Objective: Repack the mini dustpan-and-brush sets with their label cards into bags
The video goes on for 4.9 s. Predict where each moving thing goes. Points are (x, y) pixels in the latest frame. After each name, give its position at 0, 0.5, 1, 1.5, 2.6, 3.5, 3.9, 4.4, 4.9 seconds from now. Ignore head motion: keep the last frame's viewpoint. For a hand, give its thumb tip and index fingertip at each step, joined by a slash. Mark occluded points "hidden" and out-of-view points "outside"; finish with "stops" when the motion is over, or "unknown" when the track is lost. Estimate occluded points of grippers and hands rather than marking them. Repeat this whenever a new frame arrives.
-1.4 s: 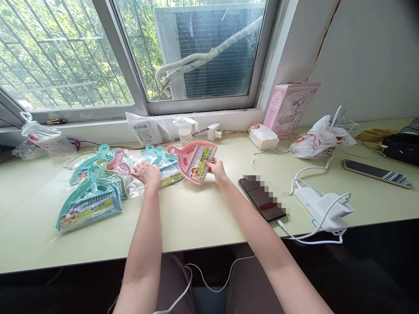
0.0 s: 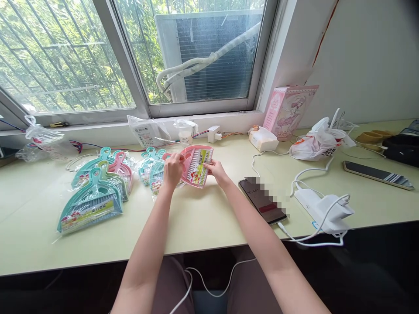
pink mini dustpan: (194, 164) (193, 163) (198, 155) (203, 151) (206, 148) (184, 147) (189, 151) (195, 153) (196, 152)
pink mini brush with white bristles: (192, 164) (190, 162) (197, 154) (201, 150) (205, 147) (183, 146) (187, 150) (195, 152) (195, 152)
colorful label card: (202, 167) (199, 167) (205, 161) (208, 159) (211, 157) (188, 153) (192, 158) (200, 162) (198, 163)
clear plastic bag: (164, 163) (172, 158) (193, 152) (200, 146) (205, 144) (184, 144) (189, 149) (196, 151) (196, 150)
left hand: (182, 159)/(185, 160) (180, 157)/(183, 155) (196, 159)/(189, 148) (189, 153)/(194, 152) (203, 161)/(201, 156) (180, 161)/(177, 157) (181, 163)/(179, 160) (189, 167)/(184, 166) (190, 166)/(189, 159)
right hand: (201, 164)/(202, 162) (200, 163)/(201, 162) (204, 160)/(206, 160) (209, 157)/(211, 157) (213, 155)/(214, 153) (211, 156)/(206, 153) (208, 156)/(205, 155) (211, 155)/(211, 155) (211, 156)/(215, 148)

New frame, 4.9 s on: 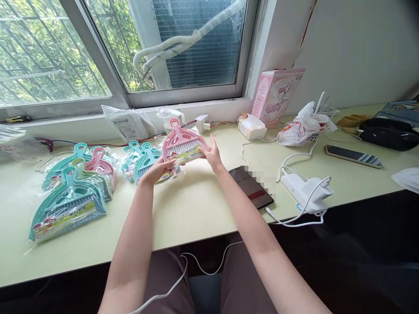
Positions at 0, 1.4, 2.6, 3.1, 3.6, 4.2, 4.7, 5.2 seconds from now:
pink mini dustpan: (181, 144) (191, 137) (170, 179) (165, 172) (159, 166) (150, 170) (158, 165) (150, 165)
pink mini brush with white bristles: (181, 144) (191, 137) (169, 177) (164, 169) (158, 164) (150, 168) (158, 162) (149, 161)
colorful label card: (185, 155) (189, 149) (180, 191) (169, 180) (162, 178) (154, 182) (165, 175) (147, 178)
clear plastic bag: (181, 141) (191, 134) (170, 179) (165, 171) (159, 165) (150, 169) (157, 164) (150, 164)
left hand: (176, 159)/(175, 152) (159, 178)/(170, 173) unknown
right hand: (198, 148)/(202, 139) (201, 149)/(205, 145) (189, 173)/(183, 168) (180, 172)/(180, 166) (178, 168)/(177, 163) (170, 173)/(175, 168) (173, 170)/(177, 161) (174, 170)/(177, 165)

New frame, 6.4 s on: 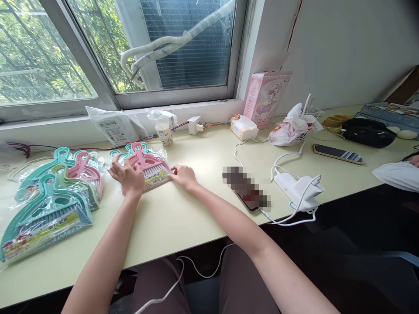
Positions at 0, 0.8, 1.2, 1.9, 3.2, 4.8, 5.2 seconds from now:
pink mini dustpan: (148, 167) (146, 170) (158, 155) (158, 152) (163, 152) (170, 149) (164, 153)
pink mini brush with white bristles: (147, 165) (148, 167) (158, 153) (156, 151) (162, 151) (169, 147) (163, 151)
colorful label card: (155, 179) (155, 179) (164, 167) (161, 168) (170, 164) (180, 159) (177, 162)
clear plastic bag: (147, 167) (145, 169) (156, 153) (156, 150) (155, 147) (86, 169) (111, 165)
right hand: (168, 175)/(170, 173) (167, 174)/(167, 175) (184, 154)/(180, 156) (170, 166)/(166, 164) (173, 158)/(180, 154) (182, 151)/(188, 149) (178, 154)/(183, 151)

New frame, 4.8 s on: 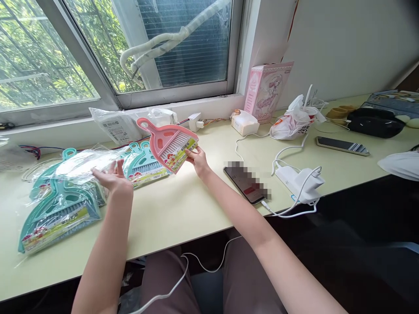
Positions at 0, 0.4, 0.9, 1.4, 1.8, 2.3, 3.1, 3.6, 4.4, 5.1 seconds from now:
pink mini dustpan: (171, 146) (165, 150) (158, 151) (164, 153) (163, 157) (165, 157) (164, 156) (163, 156) (133, 147) (141, 155)
pink mini brush with white bristles: (170, 144) (164, 148) (158, 150) (164, 153) (169, 152) (171, 151) (170, 152) (169, 151) (183, 150) (190, 151)
colorful label card: (181, 155) (178, 158) (196, 152) (205, 156) stops
clear plastic bag: (92, 167) (112, 164) stops
left hand: (92, 164)/(110, 155) (146, 149)/(161, 150) (149, 155)/(148, 156) (154, 159)/(154, 156) (171, 165)/(165, 156) (170, 166)/(164, 154) (165, 164)/(162, 154) (161, 162)/(160, 154) (110, 155)/(119, 151) (114, 154)/(122, 151)
right hand: (182, 148)/(189, 146) (178, 151)/(184, 148) (200, 152)/(203, 144) (171, 155)/(171, 142) (168, 158)/(170, 146) (170, 158)/(170, 150) (169, 158)/(167, 151) (169, 158)/(165, 152) (177, 150)/(173, 143) (189, 141)/(194, 147)

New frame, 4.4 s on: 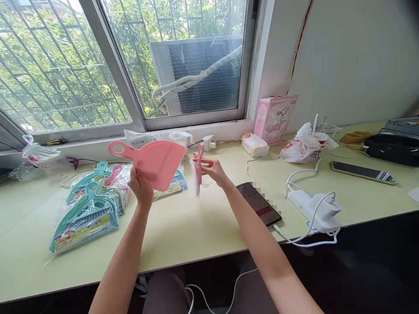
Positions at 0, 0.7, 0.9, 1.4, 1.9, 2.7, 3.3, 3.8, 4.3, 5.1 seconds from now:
pink mini dustpan: (157, 163) (161, 170) (164, 172) (189, 187) (193, 187) (190, 190) (194, 188) (195, 189) (193, 185) (180, 172)
pink mini brush with white bristles: (198, 168) (205, 169) (206, 170) (190, 179) (191, 181) (189, 183) (193, 181) (194, 181) (192, 180) (179, 172)
colorful label card: (206, 182) (206, 182) (206, 182) (206, 182) (206, 182) hidden hidden hidden hidden (210, 174)
left hand: (140, 169)/(145, 166) (141, 169)/(147, 166) (145, 167)/(151, 166) (186, 177)/(187, 169) (183, 177)/(185, 171) (185, 177)/(187, 178) (187, 177)/(189, 173) (189, 178)/(190, 173) (189, 181)/(188, 181) (176, 174)/(172, 169)
right hand: (193, 168)/(190, 162) (204, 160)/(208, 166) (204, 160)/(208, 166) (189, 173)/(191, 175) (193, 168)/(192, 165) (192, 169)/(193, 170) (189, 166)/(191, 168) (192, 165)/(192, 167) (199, 160)/(194, 161) (209, 172)/(212, 170)

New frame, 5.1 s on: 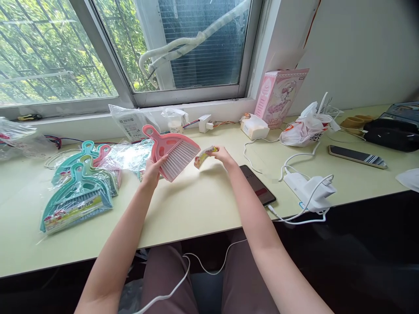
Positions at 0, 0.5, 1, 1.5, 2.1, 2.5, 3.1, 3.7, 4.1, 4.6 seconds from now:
pink mini dustpan: (174, 154) (179, 153) (178, 152) (183, 151) (188, 150) (190, 149) (183, 157) (181, 158) (177, 161) (178, 161)
pink mini brush with white bristles: (173, 153) (178, 152) (176, 150) (182, 150) (187, 149) (189, 148) (182, 156) (180, 157) (175, 160) (176, 160)
colorful label card: (206, 155) (186, 164) (187, 160) (192, 158) (195, 155) (197, 155) (192, 160) (191, 161) stops
clear plastic bag: (127, 158) (127, 158) (127, 158) (130, 156) (137, 153) (141, 156) (143, 156) (142, 158) (144, 152) (142, 149)
left hand: (169, 155)/(165, 150) (178, 158)/(175, 150) (180, 161)/(174, 150) (150, 161)/(146, 155) (138, 155)/(144, 153) (129, 159)/(138, 157) (150, 162)/(153, 155) (152, 161)/(152, 159) (145, 156)/(143, 155) (150, 152)/(151, 152)
right hand: (205, 153)/(208, 152) (187, 159)/(191, 153) (186, 154)/(191, 150) (191, 154)/(193, 152) (194, 152)/(197, 151) (197, 152)/(199, 150) (191, 156)/(193, 154) (190, 157)/(191, 155) (185, 159)/(186, 156) (186, 159)/(187, 156)

